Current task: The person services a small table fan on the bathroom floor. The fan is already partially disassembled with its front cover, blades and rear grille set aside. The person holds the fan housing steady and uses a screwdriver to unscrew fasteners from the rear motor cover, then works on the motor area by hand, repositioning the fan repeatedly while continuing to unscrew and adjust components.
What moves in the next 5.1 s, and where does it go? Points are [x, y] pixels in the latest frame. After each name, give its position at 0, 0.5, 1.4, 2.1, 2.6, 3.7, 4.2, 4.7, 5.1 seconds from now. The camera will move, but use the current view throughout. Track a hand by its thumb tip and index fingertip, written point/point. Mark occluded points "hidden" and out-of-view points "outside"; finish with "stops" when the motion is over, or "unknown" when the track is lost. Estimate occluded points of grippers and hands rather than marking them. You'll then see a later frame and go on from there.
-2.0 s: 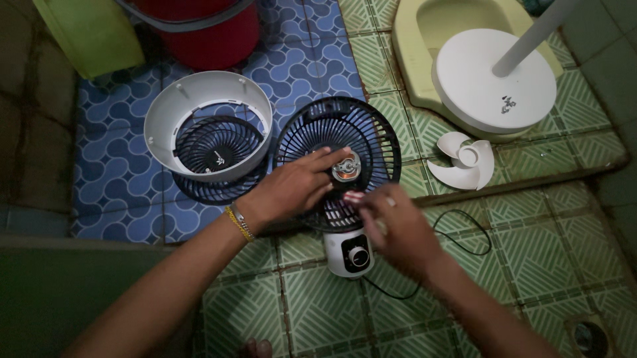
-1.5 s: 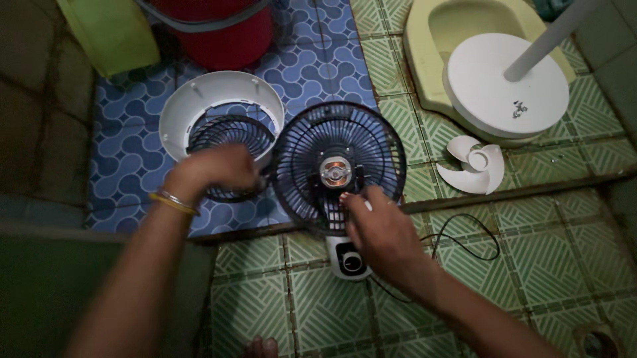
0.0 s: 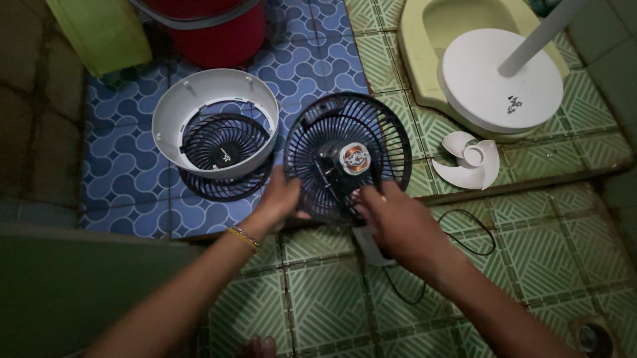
table fan body with black rear grille: [349, 170] [351, 168] [351, 171] [352, 171] [353, 171] [363, 170] stops
left hand: [298, 179]/[295, 165] [300, 178]/[299, 165] [302, 178]/[300, 166] [302, 181]/[301, 167] [304, 178]/[291, 160] [354, 184]/[353, 145] stops
right hand: [363, 211]/[364, 197] [373, 206]/[366, 186] [370, 212]/[360, 185] [373, 216]/[365, 193] [376, 213]/[375, 187] [365, 219]/[370, 195] [360, 216]/[369, 194] [366, 217]/[371, 196] [372, 218]/[369, 188]

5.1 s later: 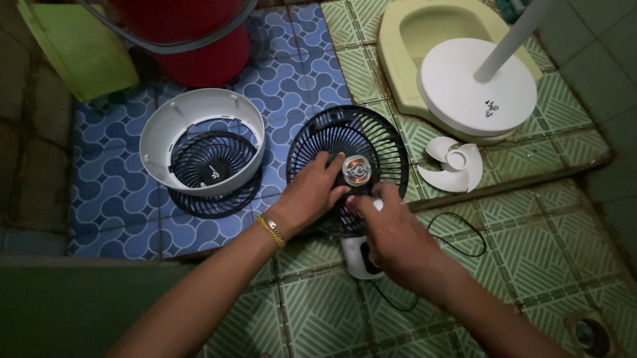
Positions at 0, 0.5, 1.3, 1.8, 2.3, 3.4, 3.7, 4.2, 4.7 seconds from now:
red and white screwdriver: [359, 204] [357, 209] [362, 202] [361, 202] [363, 203] [407, 205] [469, 211] [364, 227] [360, 225]
left hand: [345, 191]/[342, 154] [344, 191]/[342, 154] [342, 192]/[338, 181] [340, 197]/[342, 186] [337, 203]/[344, 192] [342, 205]/[343, 196] [341, 202]/[341, 195] [340, 194]/[339, 188] [254, 224]/[248, 216]
right hand: [360, 226]/[356, 197] [355, 224]/[364, 207] [363, 219]/[362, 195] [362, 216]/[358, 189] [367, 217]/[366, 200] [420, 213]/[432, 196] [466, 189]/[476, 166] [362, 241]/[362, 213] [357, 237]/[359, 209]

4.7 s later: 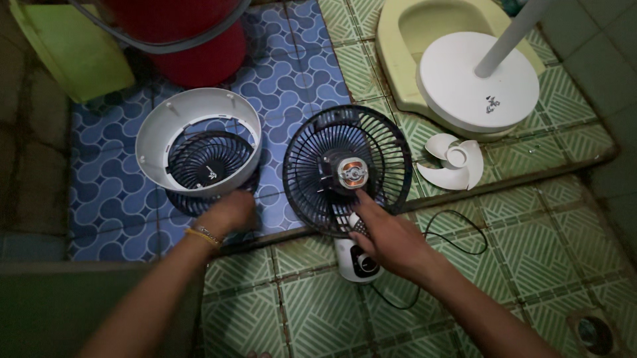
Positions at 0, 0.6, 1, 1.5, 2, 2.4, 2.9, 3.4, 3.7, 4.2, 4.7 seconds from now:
table fan body with black rear grille: [349, 183] [350, 184] [349, 184] [349, 190] [347, 200] [346, 203] [347, 203] [348, 202] [350, 202] stops
red and white screwdriver: [359, 225] [359, 224] [356, 227] [412, 210] [442, 179] [406, 183] [401, 181] [401, 180] [382, 196] [386, 196] [389, 196]
left hand: [254, 223]/[247, 215] [262, 175]/[258, 174] [357, 192]/[337, 144] [354, 198]/[351, 159] [347, 222]/[352, 181] [350, 230]/[353, 185] [351, 233]/[353, 186] [352, 232]/[354, 186] [353, 229]/[356, 183] [359, 229]/[363, 183] [361, 232]/[366, 187]
right hand: [356, 237]/[358, 208] [355, 237]/[359, 211] [352, 240]/[354, 201] [395, 223]/[405, 193] [455, 179]/[477, 150] [410, 202]/[433, 174] [405, 200]/[427, 174] [402, 199]/[431, 173] [378, 216]/[391, 189] [393, 226]/[388, 197] [394, 223]/[382, 196]

